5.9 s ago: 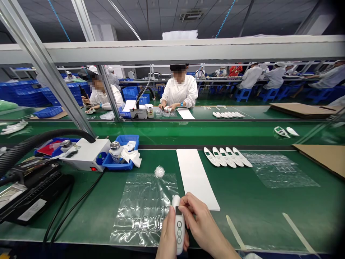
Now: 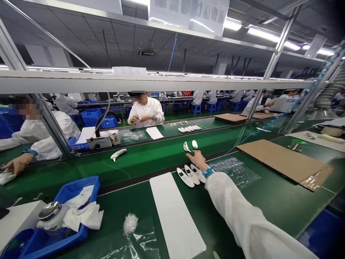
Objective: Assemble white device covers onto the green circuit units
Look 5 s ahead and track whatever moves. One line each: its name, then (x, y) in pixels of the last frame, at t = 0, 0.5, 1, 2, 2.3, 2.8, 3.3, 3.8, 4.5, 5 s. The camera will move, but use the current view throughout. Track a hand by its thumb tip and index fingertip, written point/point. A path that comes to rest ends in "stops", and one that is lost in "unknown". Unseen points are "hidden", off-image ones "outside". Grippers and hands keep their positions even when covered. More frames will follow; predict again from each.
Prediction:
white thermometer body with green circuit board: (187, 147) (180, 146) (151, 189) outside outside outside outside outside outside outside
white thermometer front cover with buttons: (195, 145) (189, 145) (150, 209) outside outside outside outside outside outside outside
right hand: (189, 153)/(192, 152) (181, 147)/(183, 146) (163, 206)/(151, 203) outside outside outside (132, 250)/outside outside outside outside

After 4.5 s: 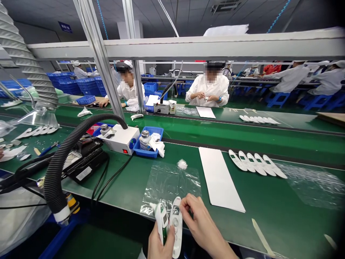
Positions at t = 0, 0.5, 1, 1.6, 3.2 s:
white thermometer body with green circuit board: (162, 222) (161, 222) (114, 241) outside outside
white thermometer front cover with buttons: (176, 227) (175, 226) (149, 221) (65, 247) (119, 256)
right hand: (180, 204)/(183, 214) (178, 210)/(183, 213) (145, 219)/(145, 221) (64, 228)/(67, 245) (124, 243)/outside

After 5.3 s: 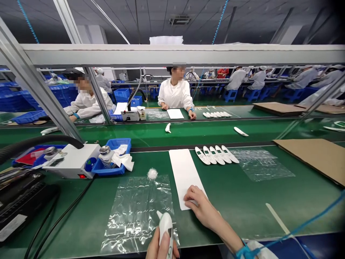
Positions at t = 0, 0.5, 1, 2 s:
white thermometer body with green circuit board: hidden (174, 201) (172, 218) (166, 227)
white thermometer front cover with buttons: hidden (178, 201) (175, 218) (169, 226)
right hand: (188, 200)/(185, 204) (190, 199)/(188, 206) (181, 204)/(185, 215) (174, 201)/(172, 206)

